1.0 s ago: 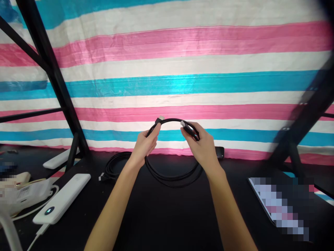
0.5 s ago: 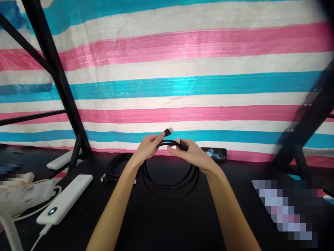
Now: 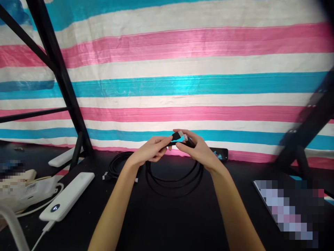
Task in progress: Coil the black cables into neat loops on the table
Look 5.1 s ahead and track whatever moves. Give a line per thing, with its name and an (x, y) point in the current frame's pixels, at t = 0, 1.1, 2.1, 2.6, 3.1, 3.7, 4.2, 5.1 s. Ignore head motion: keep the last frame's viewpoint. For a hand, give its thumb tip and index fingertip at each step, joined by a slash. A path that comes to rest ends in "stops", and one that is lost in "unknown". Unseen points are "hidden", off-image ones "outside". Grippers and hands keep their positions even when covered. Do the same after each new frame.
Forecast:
black HDMI cable: (174, 163) (182, 144) (185, 126) (168, 124) (169, 121) (169, 114) (177, 135) (169, 165)
left hand: (175, 138)/(168, 151) (171, 131)/(172, 134) (185, 143)/(188, 147) (165, 138)/(172, 142) (181, 138)/(187, 136) (172, 141)/(179, 134) (162, 147)/(176, 146) (157, 164)/(156, 166)
right hand: (174, 143)/(172, 134) (209, 121)/(206, 129) (209, 127)/(210, 126) (189, 128)/(190, 130) (191, 128)/(191, 126) (185, 131)/(181, 127) (192, 130)/(190, 126) (181, 166)/(180, 167)

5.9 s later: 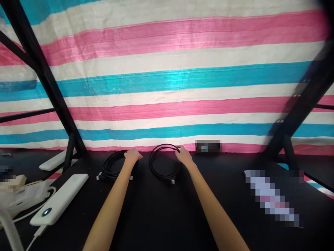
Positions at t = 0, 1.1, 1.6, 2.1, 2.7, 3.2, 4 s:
black HDMI cable: (117, 164) (117, 163) (118, 163) (118, 163) hidden hidden (156, 153)
left hand: (142, 158)/(137, 151) (136, 155)/(132, 154) (137, 157)/(134, 157) (134, 154)/(133, 151) unknown
right hand: (176, 151)/(177, 148) (170, 147)/(169, 146) (172, 147)/(170, 146) (172, 147)/(171, 146) (173, 147)/(171, 146) (170, 142)/(171, 141) (169, 130)/(165, 134)

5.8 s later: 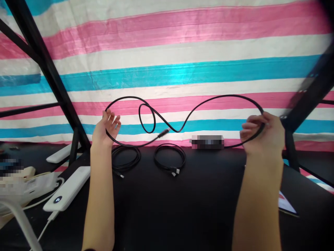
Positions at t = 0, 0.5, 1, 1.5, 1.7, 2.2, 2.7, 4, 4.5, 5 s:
black HDMI cable: (175, 122) (179, 142) (184, 142) (203, 144) (203, 145) (171, 155) (170, 181) (175, 155) (159, 165) (166, 165)
left hand: (105, 110)/(110, 111) (109, 117)/(109, 120) (124, 115)/(119, 125) (165, 157)/(155, 162) (178, 167)/(176, 168) (171, 127)/(170, 139) (160, 151)/(160, 162) (117, 145)/(121, 155) (127, 146)/(132, 155) (142, 153)/(145, 152)
right hand: (260, 108)/(259, 121) (298, 116)/(277, 120) (306, 100)/(278, 102) (296, 95)/(265, 91) (261, 99)/(238, 98) (178, 124)/(172, 133) (173, 151)/(169, 158) (241, 137)/(232, 133) (178, 154)/(169, 152) (187, 150)/(186, 148)

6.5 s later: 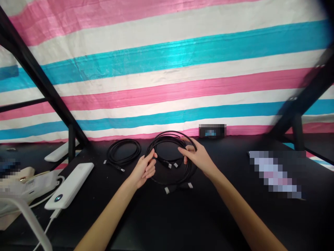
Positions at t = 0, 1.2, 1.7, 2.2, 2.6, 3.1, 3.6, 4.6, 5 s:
black HDMI cable: (171, 159) (181, 147) (183, 147) (182, 147) (173, 146) (169, 157) (173, 179) (170, 184) (170, 185)
left hand: (154, 149)/(157, 158) (174, 172)/(161, 150) (172, 163)/(171, 176) (169, 161)/(177, 182) (161, 155)/(165, 160) (157, 153)/(158, 155) (165, 158)/(169, 164) (164, 159)/(157, 171) (164, 166)/(151, 172)
right hand: (178, 148)/(179, 140) (199, 140)/(206, 159) (202, 141)/(208, 161) (198, 145)/(204, 166) (189, 144)/(197, 163) (176, 149)/(182, 139) (174, 152)/(172, 157) (165, 160)/(166, 162) (165, 160)/(171, 152)

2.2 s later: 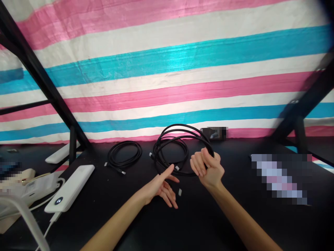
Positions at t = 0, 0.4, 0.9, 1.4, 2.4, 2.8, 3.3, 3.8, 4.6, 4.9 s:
black HDMI cable: (184, 150) (175, 149) (171, 160) (175, 182) (172, 188) (171, 189) (172, 193) (170, 189) (156, 160) (167, 149)
left hand: (171, 164)/(179, 185) (163, 157)/(167, 163) (159, 155)/(159, 158) (167, 161)/(171, 167) (165, 162)/(158, 174) (165, 169)/(152, 175) (168, 169)/(161, 178) (166, 166)/(166, 172) (146, 147)/(147, 154) (165, 159)/(165, 164)
right hand: (201, 148)/(207, 169) (191, 147)/(199, 166) (178, 152)/(183, 142) (175, 155)/(174, 160) (166, 163)/(167, 165) (166, 163)/(172, 155) (168, 166)/(168, 166) (168, 163)/(169, 163) (168, 160)/(166, 162) (178, 152)/(176, 149)

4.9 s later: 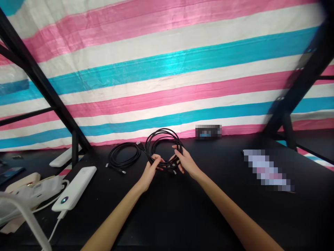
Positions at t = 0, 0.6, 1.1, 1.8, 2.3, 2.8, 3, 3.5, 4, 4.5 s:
black cable with silver plugs: (125, 155) (125, 155) (125, 155) (125, 155) (125, 155) (125, 154) (120, 155) (127, 155) (131, 155) (129, 151)
left hand: (162, 157)/(162, 161) (163, 158)/(164, 160) (167, 152)/(170, 155) (167, 156)/(175, 164) (154, 149)/(157, 155) (126, 157)/(119, 154) (121, 157)/(112, 152) (117, 159)/(110, 151) (121, 159)/(118, 156) (119, 154)/(119, 147)
right hand: (174, 150)/(172, 148) (174, 150)/(177, 150) (173, 151)/(175, 149) (176, 151)/(177, 147) (176, 151)/(179, 149) (186, 151)/(189, 139) (186, 151)/(187, 141) (186, 151)/(186, 142) stops

